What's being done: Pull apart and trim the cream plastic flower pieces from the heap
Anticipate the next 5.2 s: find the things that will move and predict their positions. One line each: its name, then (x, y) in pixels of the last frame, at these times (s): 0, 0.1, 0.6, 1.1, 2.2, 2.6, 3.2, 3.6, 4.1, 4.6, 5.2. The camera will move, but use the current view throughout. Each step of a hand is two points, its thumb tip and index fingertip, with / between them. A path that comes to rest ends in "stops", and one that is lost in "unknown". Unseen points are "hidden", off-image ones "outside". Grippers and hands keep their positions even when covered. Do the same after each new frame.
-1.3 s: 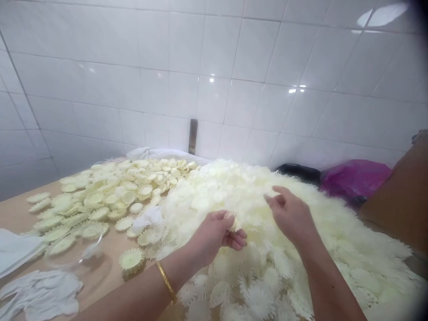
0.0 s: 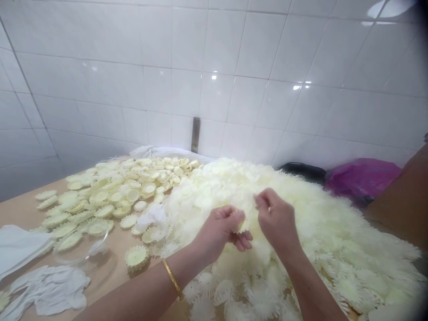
stack of cream plastic flower pieces: (239, 226) (240, 228) (234, 225) (234, 223) (233, 226) (238, 223) (238, 225) (232, 225) (238, 226) (236, 226) (231, 222)
left hand: (246, 212)/(244, 223) (247, 215)/(242, 226) (240, 210)/(234, 223) (234, 199)/(244, 219) (240, 209)/(236, 225) (246, 210)/(245, 223) (242, 216)/(239, 227) (239, 207)/(237, 225) (249, 218)/(239, 227) (243, 218)/(238, 227) (235, 202)/(239, 221)
right hand: (260, 196)/(261, 208) (272, 193)/(271, 200) (251, 203)/(247, 211) (242, 212)/(237, 224) (240, 217)/(243, 226) (246, 211)/(247, 223) (258, 200)/(254, 208) (239, 218)/(241, 227) (264, 199)/(259, 211) (259, 200)/(255, 205) (241, 216)/(239, 225)

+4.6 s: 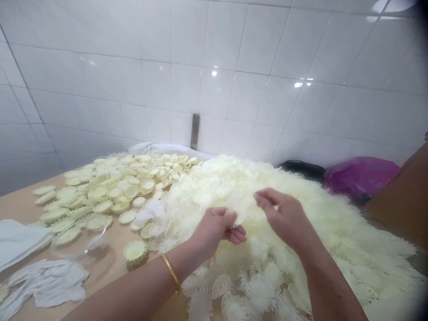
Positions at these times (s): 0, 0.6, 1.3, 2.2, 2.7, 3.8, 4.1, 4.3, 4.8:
stack of cream plastic flower pieces: (234, 222) (229, 218) (233, 219) (229, 217) (233, 219) (230, 217) (231, 221) (231, 219) (228, 214)
left hand: (240, 214)/(236, 223) (233, 197)/(236, 216) (239, 214)/(238, 211) (235, 201)/(239, 220) (238, 201)/(244, 219) (236, 204)/(234, 218) (238, 203)/(238, 221) (240, 203)/(239, 220) (237, 200)/(231, 213)
right hand: (257, 196)/(252, 201) (239, 212)/(236, 220) (269, 195)/(264, 202) (238, 212)/(238, 220) (239, 211)/(243, 220) (238, 209)/(238, 217) (237, 216)/(239, 223) (239, 213)/(236, 221) (260, 194)/(258, 204)

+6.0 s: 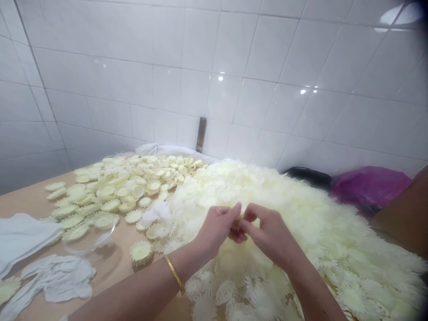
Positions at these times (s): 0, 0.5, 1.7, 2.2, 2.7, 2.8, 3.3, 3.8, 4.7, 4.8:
stack of cream plastic flower pieces: (239, 220) (242, 218) (237, 221) (236, 219) (242, 221) (242, 221) (237, 210) (237, 216) (237, 211) (237, 212)
left hand: (243, 203)/(245, 227) (245, 207)/(246, 218) (245, 220)/(243, 211) (241, 206)/(236, 220) (247, 208)/(245, 224) (246, 216)/(246, 221) (239, 213)/(235, 208) (239, 213)/(237, 207) (243, 213)/(241, 213) (242, 210)/(240, 213)
right hand: (243, 219)/(245, 230) (249, 206)/(252, 220) (262, 200)/(261, 199) (244, 213)/(242, 219) (250, 212)/(250, 225) (249, 211)/(251, 224) (247, 213)/(244, 212) (266, 205)/(258, 209) (247, 208)/(239, 215) (247, 209)/(241, 217)

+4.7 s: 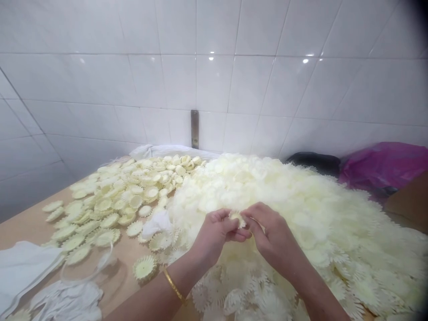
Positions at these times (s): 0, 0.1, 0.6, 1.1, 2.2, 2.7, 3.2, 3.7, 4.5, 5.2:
stack of cream plastic flower pieces: (237, 220) (238, 221) (235, 226) (237, 229) (243, 221) (233, 225) (237, 229) (237, 226) stops
left hand: (244, 221)/(243, 220) (243, 218)/(242, 221) (241, 213)/(239, 227) (243, 219)/(238, 228) (252, 222)/(249, 238) (243, 216)/(235, 230) (244, 214)/(243, 233) (244, 219)/(239, 233) (241, 211)/(240, 228) (245, 218)/(240, 228)
right hand: (248, 217)/(241, 225) (248, 217)/(243, 226) (244, 223)/(241, 235) (277, 200)/(277, 207) (251, 218)/(247, 230) (258, 210)/(255, 217) (247, 223)/(246, 240) (272, 206)/(268, 215) (245, 222)/(243, 233) (272, 201)/(279, 214)

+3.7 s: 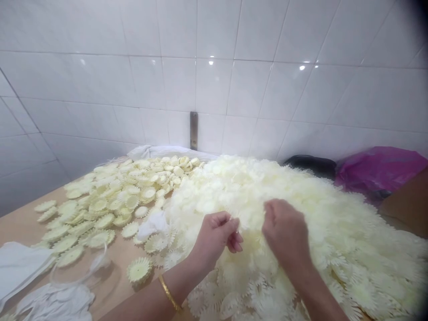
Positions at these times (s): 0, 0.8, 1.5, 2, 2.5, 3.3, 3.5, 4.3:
right hand: (270, 207)/(266, 216) (243, 222)/(240, 234) (269, 202)/(276, 215) (244, 220)/(240, 233) (263, 208)/(263, 220) (245, 226)/(244, 236) (248, 223)/(245, 237) (250, 218)/(244, 226)

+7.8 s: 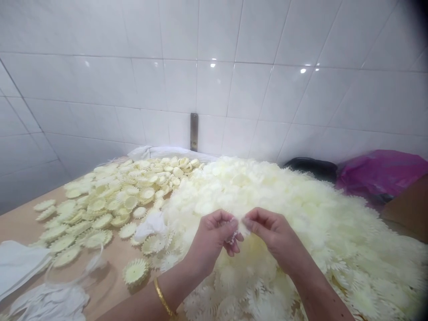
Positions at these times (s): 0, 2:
left hand: (239, 221)/(237, 228) (262, 193)/(254, 179)
right hand: (243, 220)/(245, 230) (280, 206)/(274, 202)

